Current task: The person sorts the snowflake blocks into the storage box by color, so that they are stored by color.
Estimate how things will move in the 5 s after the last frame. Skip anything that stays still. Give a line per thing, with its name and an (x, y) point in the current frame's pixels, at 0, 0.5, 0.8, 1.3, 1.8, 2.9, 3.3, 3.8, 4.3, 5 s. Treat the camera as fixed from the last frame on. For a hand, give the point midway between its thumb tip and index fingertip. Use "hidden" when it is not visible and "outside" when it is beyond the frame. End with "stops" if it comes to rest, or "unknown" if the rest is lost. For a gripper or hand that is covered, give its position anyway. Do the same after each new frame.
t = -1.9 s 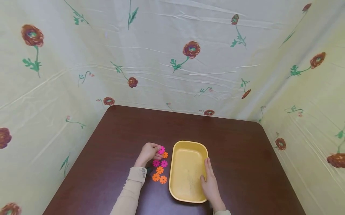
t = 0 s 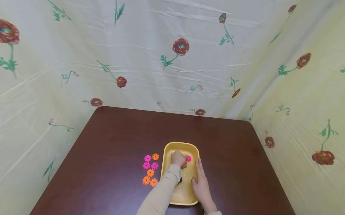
pink snowflake block: (148, 158) (148, 158) (148, 158) (148, 158) (148, 158) (150, 158) (152, 152) (172, 139) (184, 152) (182, 159)
left hand: (182, 157) (183, 151) (179, 144) (155, 142) (142, 158) (145, 158) (145, 151) (164, 139) (175, 151) (175, 159)

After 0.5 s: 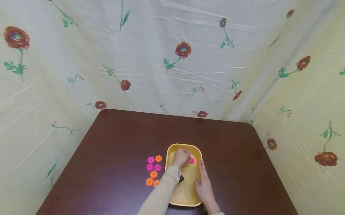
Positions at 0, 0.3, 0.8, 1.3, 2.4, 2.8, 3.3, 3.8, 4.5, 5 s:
pink snowflake block: (151, 160) (151, 160) (151, 160) (151, 160) (153, 159) (155, 153) (174, 141) (187, 153) (185, 160) (187, 158)
left hand: (186, 152) (182, 145) (158, 144) (145, 159) (148, 159) (148, 152) (167, 140) (178, 153) (178, 161) (176, 154)

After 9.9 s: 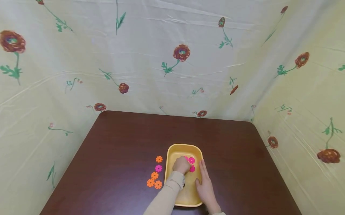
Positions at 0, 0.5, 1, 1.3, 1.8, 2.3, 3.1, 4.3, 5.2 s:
pink snowflake block: (158, 168) (158, 168) (158, 168) (158, 168) (158, 168) (158, 168) (161, 168) (169, 148) (189, 159)
left hand: (184, 166) (183, 164) (186, 155) (184, 146) (162, 147) (154, 158) (156, 168) (162, 147) (180, 157)

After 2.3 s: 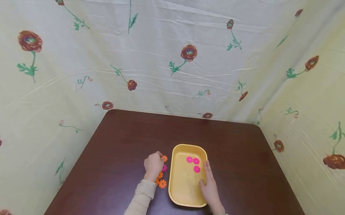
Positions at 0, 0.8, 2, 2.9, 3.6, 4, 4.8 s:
pink snowflake block: (164, 168) (164, 167) (172, 148) (192, 160) (190, 167) stops
left hand: (158, 158) (159, 167) (165, 147) (183, 157) (182, 164) (182, 164) (175, 143)

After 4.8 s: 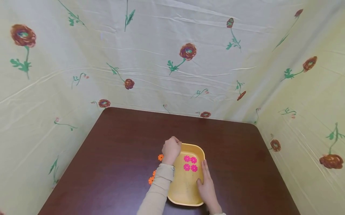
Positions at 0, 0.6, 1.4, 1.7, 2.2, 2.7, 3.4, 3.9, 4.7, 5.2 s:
orange snowflake block: (161, 158) (161, 157) (162, 157) (162, 157) (161, 158) (162, 151) (174, 146) (186, 157) (194, 174) (194, 177)
left hand: (174, 143) (159, 148) (158, 156) (157, 157) (155, 157) (156, 148) (168, 143) (177, 154) (187, 171) (187, 173)

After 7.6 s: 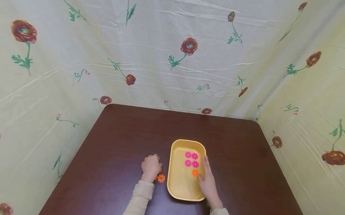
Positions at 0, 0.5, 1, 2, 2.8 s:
orange snowflake block: hidden (159, 168) (158, 168) (157, 162) (176, 151)
left hand: (156, 162) (154, 167) (153, 169) (151, 160) (169, 150)

